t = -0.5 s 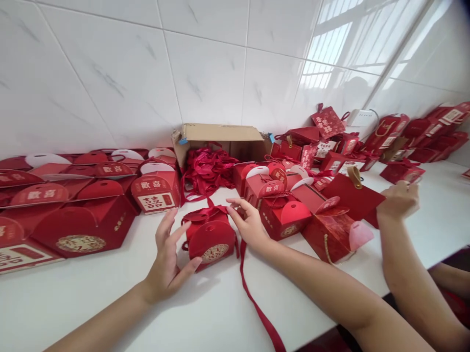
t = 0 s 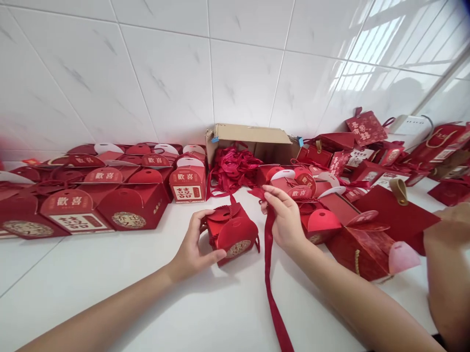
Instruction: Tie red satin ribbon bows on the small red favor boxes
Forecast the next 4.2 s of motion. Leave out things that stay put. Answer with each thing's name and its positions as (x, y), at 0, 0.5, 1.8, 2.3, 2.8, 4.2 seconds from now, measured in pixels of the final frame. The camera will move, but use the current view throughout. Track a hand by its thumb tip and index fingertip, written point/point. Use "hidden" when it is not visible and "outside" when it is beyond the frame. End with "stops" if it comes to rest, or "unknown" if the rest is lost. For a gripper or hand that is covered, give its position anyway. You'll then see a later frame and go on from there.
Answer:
small red favor box with cord handle: (232, 235) (231, 241) (239, 238) (239, 237) (238, 239) (243, 243)
red satin ribbon: (269, 279) (267, 281) (280, 255) (284, 253) (280, 256) (263, 272)
left hand: (222, 245)/(214, 210) (166, 298)/(207, 259) (242, 227)/(243, 218) (241, 228)/(244, 218) (236, 214)/(241, 216) (228, 213)/(231, 202)
right hand: (266, 193)/(265, 188) (257, 202)/(252, 184) (266, 216)/(267, 220) (268, 216)/(267, 220) (256, 212)/(253, 205) (234, 207)/(237, 219)

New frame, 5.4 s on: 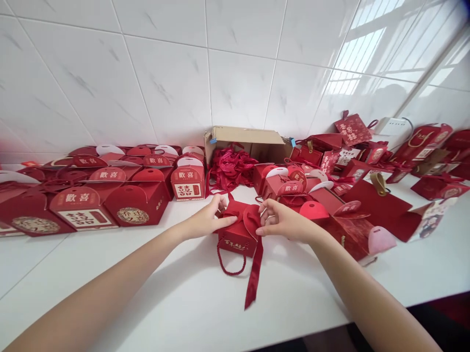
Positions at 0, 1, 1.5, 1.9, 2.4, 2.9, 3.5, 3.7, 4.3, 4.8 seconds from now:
small red favor box with cord handle: (239, 231) (234, 238) (234, 238) (234, 238) (234, 238) (234, 238) (234, 238) (234, 238) (234, 238) (228, 262)
red satin ribbon: (256, 259) (243, 219) (244, 210) (248, 201) (224, 173) (236, 169) (238, 173) (242, 183) (245, 223) (248, 237)
left hand: (239, 217)/(228, 214) (206, 243)/(209, 241) (204, 188)/(210, 193) (219, 164)/(222, 170) (221, 144)/(233, 159) (241, 176)/(228, 135) (224, 164)/(218, 132) (225, 175)/(225, 155) (204, 208)/(204, 208) (245, 235)/(246, 229)
right hand: (256, 234)/(261, 216) (270, 240)/(266, 249) (263, 211)/(255, 191) (254, 167)/(249, 172) (241, 167)/(234, 163) (255, 155)/(237, 167) (265, 156)/(247, 157) (276, 158)/(266, 172) (307, 197)/(297, 186) (245, 245)/(261, 253)

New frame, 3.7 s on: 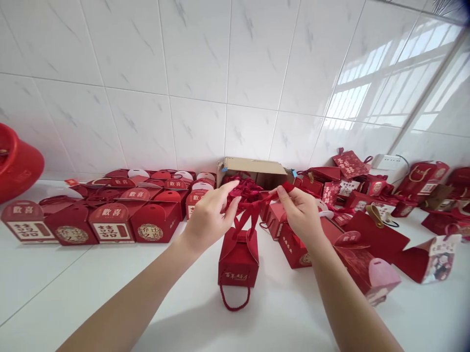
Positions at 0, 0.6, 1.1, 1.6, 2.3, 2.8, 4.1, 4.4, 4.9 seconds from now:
small red favor box with cord handle: (239, 259) (239, 259) (235, 277) (233, 275) (238, 275) (241, 277) (241, 282) stops
red satin ribbon: (251, 205) (251, 243) (254, 257) (244, 258) (241, 258) (261, 251) (235, 252) (244, 244) (241, 247)
left hand: (238, 198)/(238, 182) (217, 226)/(216, 227) (251, 253)/(252, 249) (233, 243)/(221, 245) (228, 253)/(209, 265) (247, 263)/(247, 237) (239, 264)/(221, 277) (255, 226)/(257, 227) (236, 251)/(231, 257)
right hand: (277, 187)/(270, 198) (304, 220)/(297, 211) (251, 264)/(266, 274) (254, 260)/(261, 257) (258, 262)/(267, 274) (269, 247)/(268, 258) (240, 251)/(237, 246) (235, 266)/(238, 274) (242, 250)/(251, 246)

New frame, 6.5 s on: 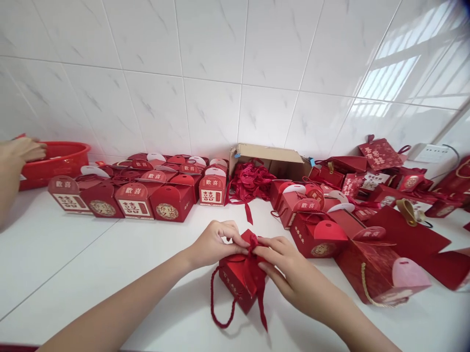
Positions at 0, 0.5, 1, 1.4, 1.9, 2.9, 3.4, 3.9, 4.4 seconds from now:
small red favor box with cord handle: (242, 276) (253, 287) (255, 284) (253, 284) (256, 282) (261, 277) stops
red satin ribbon: (250, 249) (254, 262) (254, 259) (254, 258) (254, 256) (262, 251) (260, 251) (260, 252) (259, 256)
left hand: (250, 250)/(249, 250) (248, 258)/(249, 261) (247, 251)/(250, 257) (250, 250)/(249, 258) (255, 249)/(245, 251) (265, 251)/(252, 255) (264, 250)/(251, 255) (264, 246)/(254, 255) (266, 253)/(237, 248)
right hand: (264, 260)/(249, 254) (271, 265)/(254, 247) (264, 265)/(247, 261) (264, 264)/(248, 269) (270, 258)/(254, 262) (279, 242)/(271, 244) (279, 244)/(272, 246) (281, 244)/(273, 243) (285, 245)/(278, 250)

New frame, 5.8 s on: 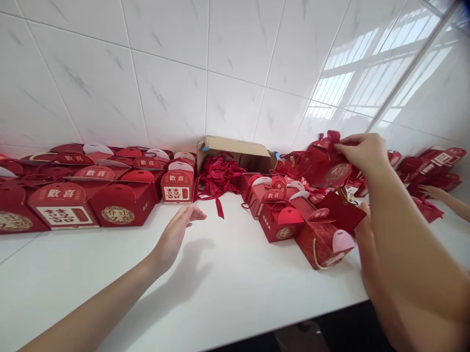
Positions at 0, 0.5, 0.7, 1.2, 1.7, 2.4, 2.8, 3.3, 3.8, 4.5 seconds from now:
small red favor box with cord handle: (281, 222) (281, 222) (281, 222) (242, 235) (212, 241) (205, 233) (206, 234) (211, 225) (213, 228) (214, 231)
red satin ribbon: (220, 207) (220, 207) (220, 207) (220, 207) (220, 202) (263, 198) (248, 229) (251, 221) (248, 234) (246, 238)
left hand: (192, 205)/(203, 215) (208, 217)/(209, 227) (214, 226)/(209, 233) (214, 221)/(212, 224) (208, 222)/(211, 222) (199, 197)/(188, 203) (202, 215)/(195, 217) (196, 198)/(196, 202) (208, 220)/(206, 224) (214, 211)/(215, 216)
right hand: (328, 149)/(332, 150) (370, 115)/(368, 113) unknown

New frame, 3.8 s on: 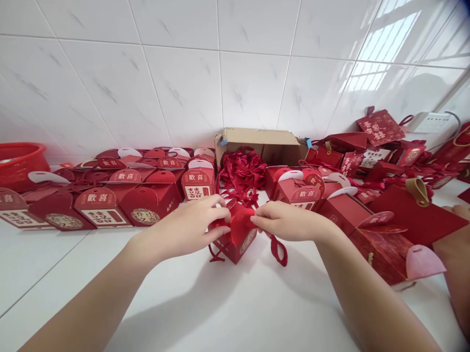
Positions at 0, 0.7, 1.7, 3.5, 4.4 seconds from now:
small red favor box with cord handle: (235, 236) (236, 236) (233, 235) (247, 247) (247, 247)
red satin ribbon: (278, 248) (276, 252) hidden (216, 223) (243, 226)
left hand: (228, 227)/(227, 230) (234, 215)/(236, 220) (217, 212)/(221, 207) (148, 168)/(145, 163) (226, 278)/(229, 250)
right hand: (251, 220)/(271, 228) (246, 216)/(259, 229) unknown

